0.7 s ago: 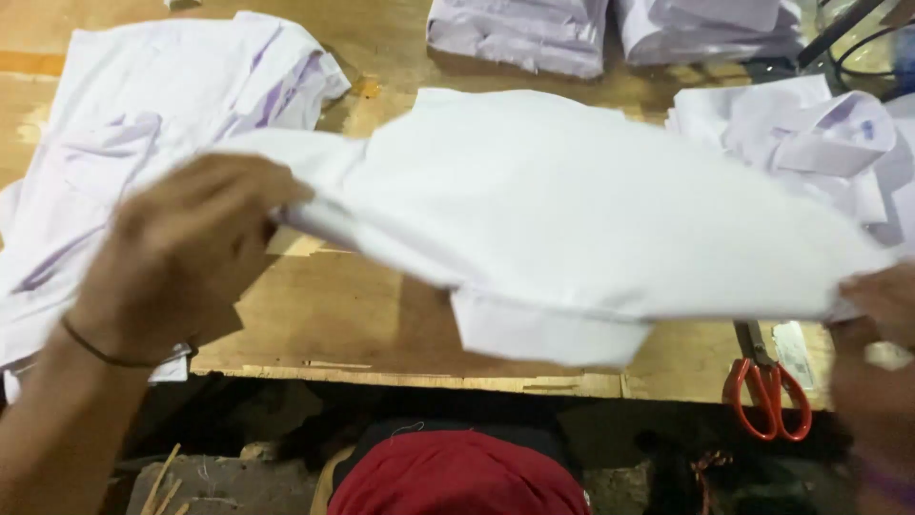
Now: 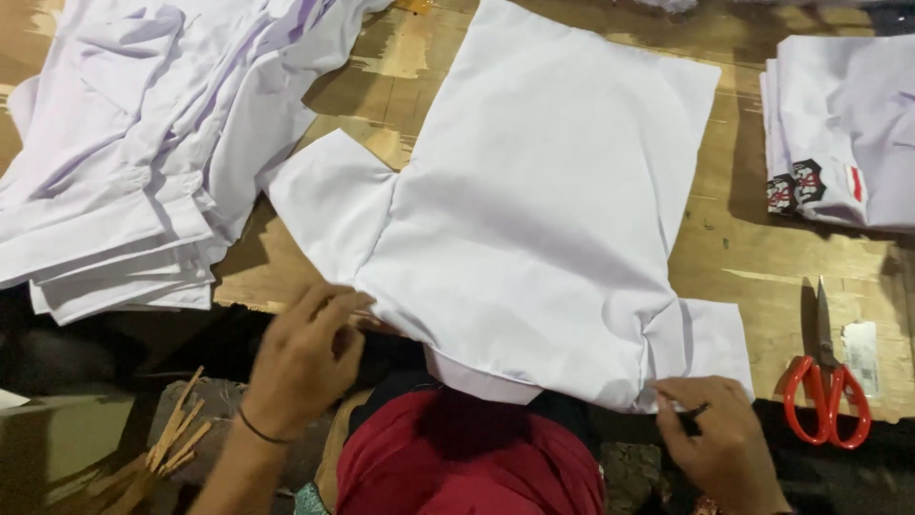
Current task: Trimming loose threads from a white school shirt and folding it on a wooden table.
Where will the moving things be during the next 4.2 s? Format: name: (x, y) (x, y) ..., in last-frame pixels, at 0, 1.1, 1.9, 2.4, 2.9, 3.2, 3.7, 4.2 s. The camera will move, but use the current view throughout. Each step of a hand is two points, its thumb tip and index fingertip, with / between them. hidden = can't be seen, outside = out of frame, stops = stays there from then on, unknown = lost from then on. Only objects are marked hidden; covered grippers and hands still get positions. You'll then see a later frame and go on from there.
white short-sleeved school shirt: (532, 215) (524, 253) (528, 244) (540, 233) (544, 257) (541, 254) (535, 205) (533, 198)
left hand: (347, 327)/(370, 305) (377, 349)/(387, 339) (355, 353)/(357, 335) (300, 247)/(294, 221) (337, 136)/(326, 180) (383, 103)/(385, 74) (451, 16)/outside (374, 84)/(330, 28)
right hand: (662, 398)/(659, 385) (686, 365)/(683, 380) (702, 149)/(721, 133) (820, 252)/(830, 251) (758, 275)/(766, 274) (675, 148)/(696, 99) (709, 113)/(707, 102) (704, 80)/(704, 91)

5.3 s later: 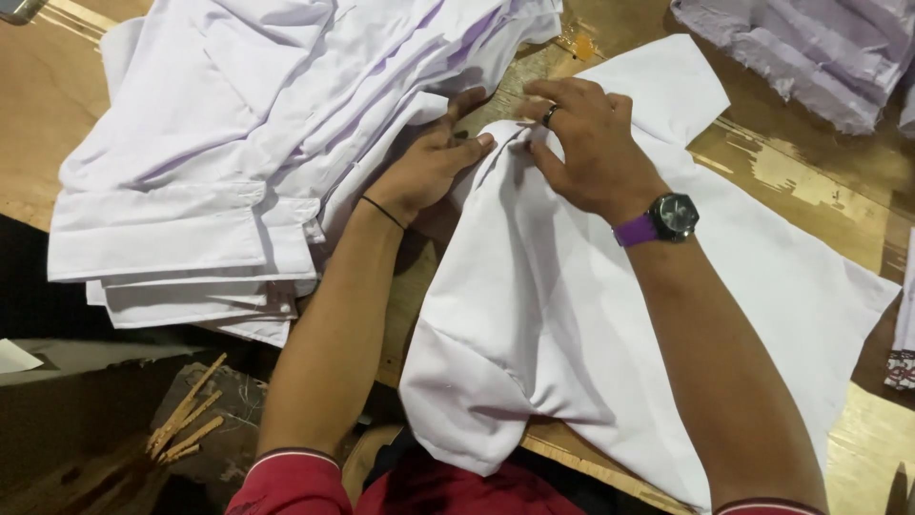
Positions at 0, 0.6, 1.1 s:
left hand: (490, 137)/(491, 96) (485, 150)/(468, 176) (437, 275)/(414, 247)
right hand: (536, 146)/(520, 123) (541, 128)/(534, 119) (748, 479)/(787, 453)

